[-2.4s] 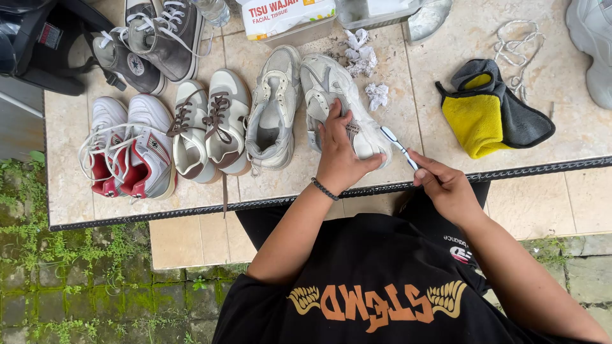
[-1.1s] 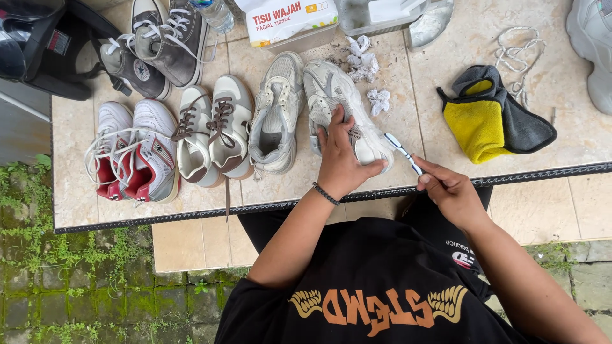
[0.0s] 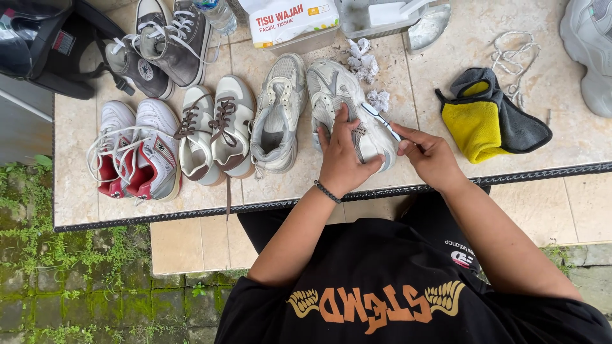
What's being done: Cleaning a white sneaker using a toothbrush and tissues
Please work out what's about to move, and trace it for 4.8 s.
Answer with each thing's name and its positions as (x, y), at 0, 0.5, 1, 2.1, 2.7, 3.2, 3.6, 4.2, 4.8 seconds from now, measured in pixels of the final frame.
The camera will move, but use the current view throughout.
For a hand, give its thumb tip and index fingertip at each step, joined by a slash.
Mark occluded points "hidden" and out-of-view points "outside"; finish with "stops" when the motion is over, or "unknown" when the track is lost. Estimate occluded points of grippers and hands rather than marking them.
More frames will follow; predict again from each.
white and blue toothbrush: (388, 125) (396, 138) (405, 157) (391, 129) (393, 139) (391, 136) (422, 182) (406, 180) (411, 169)
right hand: (401, 140)/(392, 124) (409, 154)/(401, 138) (418, 173)/(409, 157) (402, 143)/(394, 128) (404, 153)/(397, 136) (401, 148)/(394, 131) (429, 204)/(427, 184) (411, 200)/(411, 181) (419, 187)/(415, 170)

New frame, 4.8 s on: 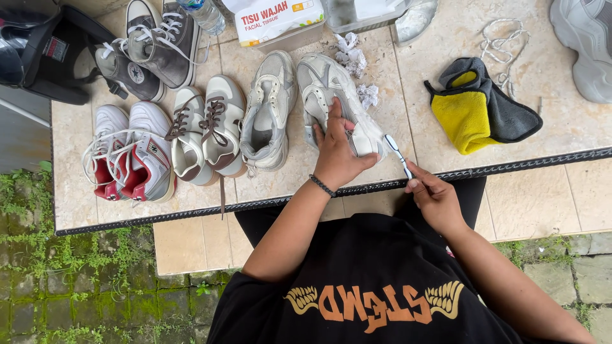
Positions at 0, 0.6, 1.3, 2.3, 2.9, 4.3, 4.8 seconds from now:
white and blue toothbrush: (404, 162) (403, 158) (414, 166) (388, 133) (387, 126) (362, 83) (370, 82)
left hand: (377, 159)/(353, 131) (375, 160)/(352, 132) (363, 149)/(352, 132) (358, 149)/(354, 132) (361, 149)/(353, 132) (369, 155)/(351, 134) (369, 155)/(351, 134)
right hand: (412, 180)/(408, 163) (414, 177)/(408, 160) (426, 190)/(419, 168) (403, 154)/(395, 135) (407, 145)/(395, 126) (382, 101)/(369, 83) (395, 93)/(377, 78)

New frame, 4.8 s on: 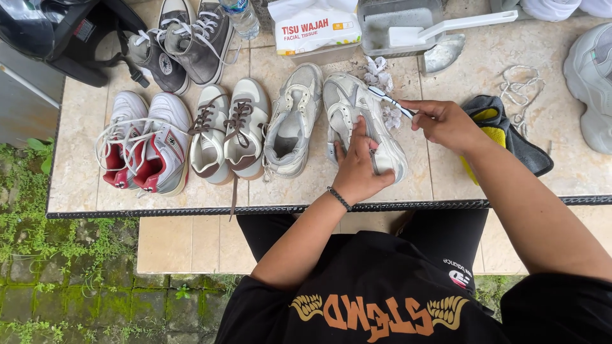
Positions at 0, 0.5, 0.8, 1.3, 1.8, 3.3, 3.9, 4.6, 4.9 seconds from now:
white and blue toothbrush: (397, 105) (369, 74) (375, 74) (371, 64) (368, 67) (364, 77) (369, 81) (370, 86) (398, 113)
right hand: (420, 119)/(404, 102) (393, 78)/(374, 69) (400, 77)/(375, 71) (398, 61)/(371, 62) (395, 67)/(368, 66) (382, 82)/(364, 72) (385, 87)/(371, 74) (386, 95)/(372, 80) (413, 127)/(400, 108)

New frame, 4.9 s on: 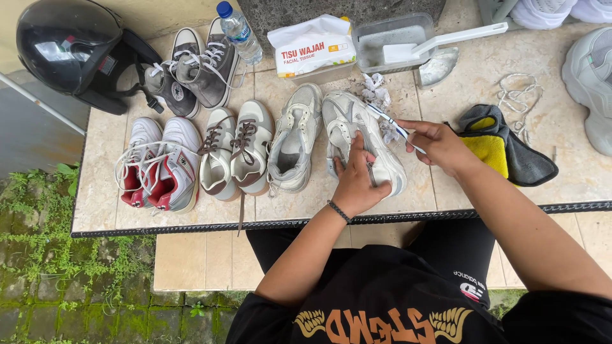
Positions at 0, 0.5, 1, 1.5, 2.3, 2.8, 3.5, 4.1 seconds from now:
white and blue toothbrush: (396, 126) (384, 115) (369, 93) (369, 101) (387, 118) (386, 122) (393, 137) (394, 139)
right hand: (411, 139)/(397, 122) (398, 124)/(385, 109) (385, 104)/(372, 90) (390, 112)/(374, 99) (407, 135)/(393, 117) (401, 139)/(391, 121) (406, 156)/(397, 138) (405, 152)/(397, 136)

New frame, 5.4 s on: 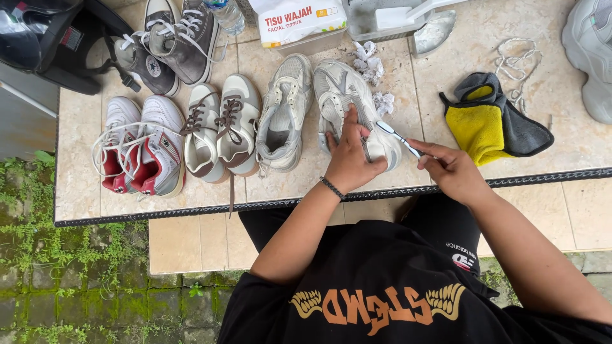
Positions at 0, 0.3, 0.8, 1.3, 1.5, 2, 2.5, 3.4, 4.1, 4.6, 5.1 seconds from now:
white and blue toothbrush: (404, 142) (402, 140) (401, 151) (406, 161) (405, 162) (404, 148) (407, 155) (424, 121) (433, 66) (409, 50) (408, 53)
left hand: (381, 163)/(369, 139) (371, 155)/(368, 139) stops
right hand: (426, 161)/(412, 142) (422, 159)/(411, 141) (415, 172)/(408, 151) (417, 183)/(412, 163) (418, 185)/(412, 165) (417, 172)/(413, 151) (416, 176)/(414, 156) (426, 144)/(427, 119) (438, 92)/(440, 63) (400, 53)/(400, 34) outside

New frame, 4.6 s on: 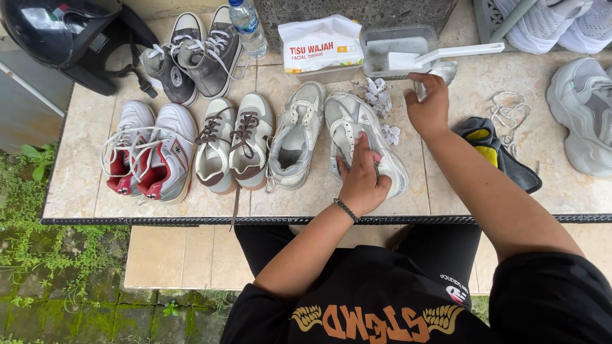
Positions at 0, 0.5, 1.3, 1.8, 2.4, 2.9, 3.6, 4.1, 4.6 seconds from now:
white and blue toothbrush: (420, 91) (423, 94) (433, 102) stops
white tissue sheet: (318, 30) (308, 31) outside (363, 177) (372, 79) (328, 93) stops
left hand: (381, 180)/(379, 164) (380, 181)/(379, 168) (380, 178)/(378, 161) (382, 162)/(367, 137) (381, 179)/(376, 164) (386, 181)/(376, 166) (400, 194)/(378, 165) stops
right hand: (410, 93)/(411, 76) (325, 26)/(324, 21) outside (371, 197)/(375, 183) (382, 65)/(365, 53) (321, 84)/(318, 91) (328, 91)/(324, 96) (334, 85)/(333, 91) (333, 83)/(333, 92)

